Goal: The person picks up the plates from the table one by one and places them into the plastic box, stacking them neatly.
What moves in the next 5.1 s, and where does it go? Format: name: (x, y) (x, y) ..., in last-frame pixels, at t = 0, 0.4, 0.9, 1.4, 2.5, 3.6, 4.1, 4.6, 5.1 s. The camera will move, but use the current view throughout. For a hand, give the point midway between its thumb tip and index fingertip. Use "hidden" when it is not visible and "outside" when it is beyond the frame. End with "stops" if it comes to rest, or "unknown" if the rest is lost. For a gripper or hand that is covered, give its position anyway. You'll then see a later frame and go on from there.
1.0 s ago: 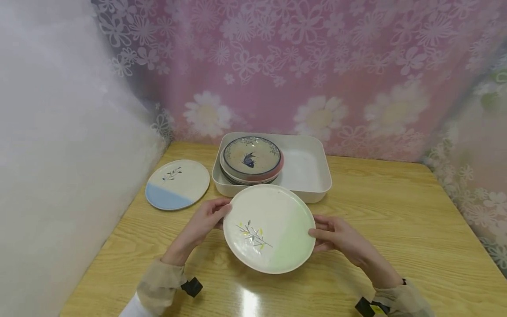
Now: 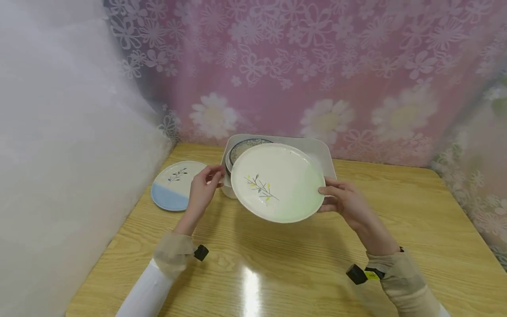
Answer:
green and white plate: (278, 182) (270, 149) (263, 152) (260, 155) stops
left hand: (229, 170) (226, 171) (226, 173) (226, 172) (227, 173) (227, 173) (217, 171) (172, 162) (159, 185)
right hand: (318, 182) (308, 154) (298, 155) (296, 159) (289, 162) (317, 163) (339, 174) stops

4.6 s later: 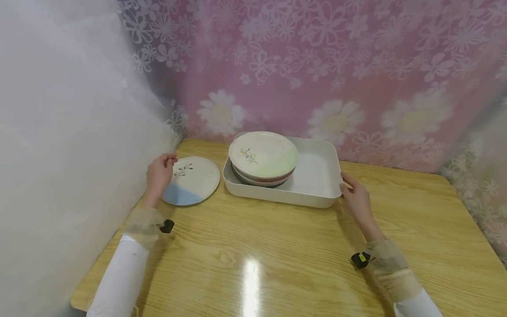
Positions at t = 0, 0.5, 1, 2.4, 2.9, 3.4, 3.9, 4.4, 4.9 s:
blue and white plate: (189, 180) (188, 181) (189, 182) (187, 185) (179, 187) (181, 174) (226, 172) (270, 198) (275, 215)
left hand: (179, 158) (166, 180) (163, 188) (164, 188) (156, 191) (154, 181) (193, 172) (234, 186) (243, 198)
right hand: (346, 177) (346, 178) (346, 178) (347, 179) (348, 178) (348, 178) (337, 168) (314, 195) (318, 214)

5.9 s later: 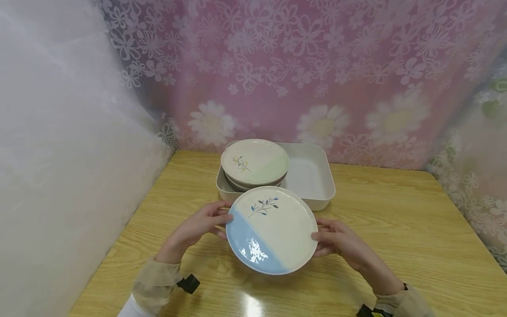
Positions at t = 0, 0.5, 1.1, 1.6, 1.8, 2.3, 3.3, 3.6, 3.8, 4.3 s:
blue and white plate: (272, 230) (273, 227) (274, 209) (275, 178) (276, 168) (261, 156) (256, 159) (255, 160) (255, 160) hidden
left hand: (240, 211) (241, 207) (233, 184) (220, 177) (221, 179) stops
right hand: (312, 226) (311, 224) (314, 207) (313, 183) (311, 174) (295, 161) (289, 164) stops

